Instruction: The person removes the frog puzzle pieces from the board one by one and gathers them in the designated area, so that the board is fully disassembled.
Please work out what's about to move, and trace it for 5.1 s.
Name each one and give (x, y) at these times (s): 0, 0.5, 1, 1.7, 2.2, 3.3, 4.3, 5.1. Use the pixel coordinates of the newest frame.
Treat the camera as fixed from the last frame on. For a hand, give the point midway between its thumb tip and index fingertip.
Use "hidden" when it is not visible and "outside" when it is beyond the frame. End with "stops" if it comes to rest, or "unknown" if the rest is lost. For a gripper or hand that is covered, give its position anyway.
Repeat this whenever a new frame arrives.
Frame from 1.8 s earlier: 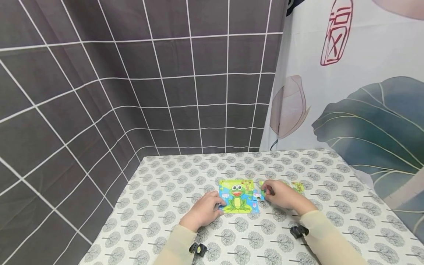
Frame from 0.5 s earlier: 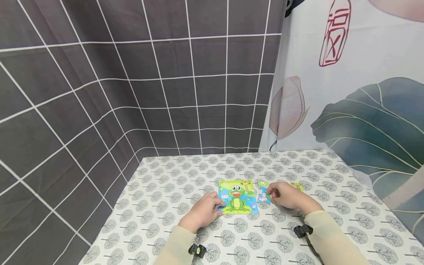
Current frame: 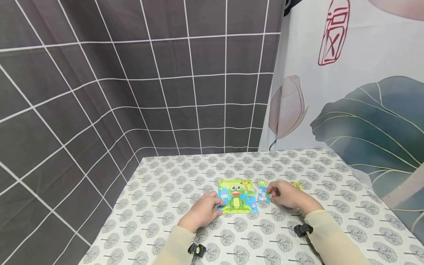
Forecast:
frog mouth puzzle piece: (236, 196) (236, 196) (236, 196) (236, 195) (237, 195) (237, 193) (237, 192) (246, 190)
left hand: (227, 210) (228, 211) (236, 215) stops
right hand: (273, 199) (266, 196) (253, 197) (241, 198) (242, 198) (242, 194) (244, 192) (252, 188)

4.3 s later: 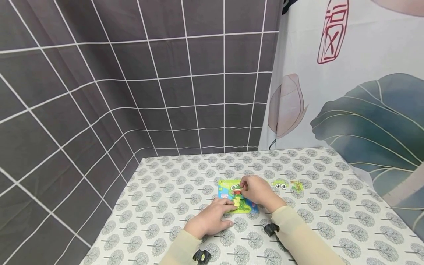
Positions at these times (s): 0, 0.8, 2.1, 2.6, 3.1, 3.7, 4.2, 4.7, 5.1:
frog mouth puzzle piece: (237, 192) (246, 189) (278, 193) (282, 199) (283, 199) (283, 200) (283, 200) (282, 201) hidden
right hand: (244, 191) (252, 188) (285, 194) (290, 199) (292, 199) (292, 199) (291, 199) (281, 194) (267, 194)

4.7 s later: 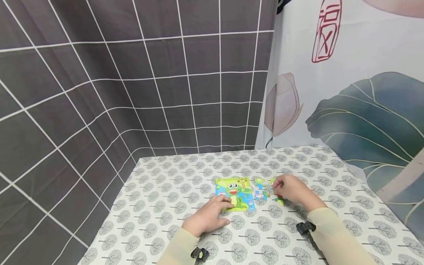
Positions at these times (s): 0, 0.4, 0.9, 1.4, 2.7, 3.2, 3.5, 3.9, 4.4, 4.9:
blue and green puzzle piece: (246, 193) (246, 193) (246, 193) (245, 193) (245, 193) (245, 193) (245, 193) (245, 194) (246, 193) (257, 192)
left hand: (236, 215) (237, 214) (244, 215) stops
right hand: (278, 191) (264, 192) (251, 193) (248, 194) (249, 190) (249, 189) (249, 189) (249, 189) (251, 187) (261, 185)

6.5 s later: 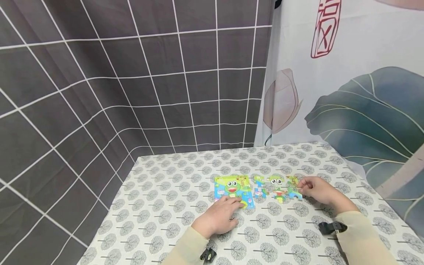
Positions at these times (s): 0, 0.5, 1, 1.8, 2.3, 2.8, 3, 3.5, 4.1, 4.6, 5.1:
left hand: (245, 213) (245, 214) (245, 213) (243, 211) (235, 201) (222, 199) stops
right hand: (302, 191) (304, 192) (303, 192) (281, 191) (258, 195) (239, 195) (234, 196) (228, 200) stops

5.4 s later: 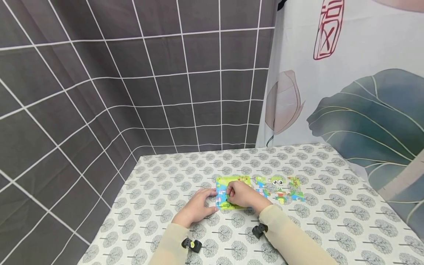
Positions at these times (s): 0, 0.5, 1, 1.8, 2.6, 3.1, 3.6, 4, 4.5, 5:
blue corner puzzle piece with lily pad: (223, 204) (223, 204) (224, 203) (225, 202) (245, 201) (254, 203) (262, 206) stops
right hand: (230, 200) (231, 199) (232, 199) (233, 199) (252, 200) (262, 203) (270, 207) stops

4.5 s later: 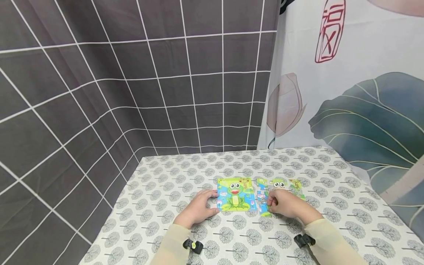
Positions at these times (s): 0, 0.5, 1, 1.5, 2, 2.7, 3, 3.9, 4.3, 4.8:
right hand: (273, 211) (273, 210) (264, 206) (247, 201) (238, 203) (239, 206) (240, 207) (240, 205) (243, 204) (244, 203)

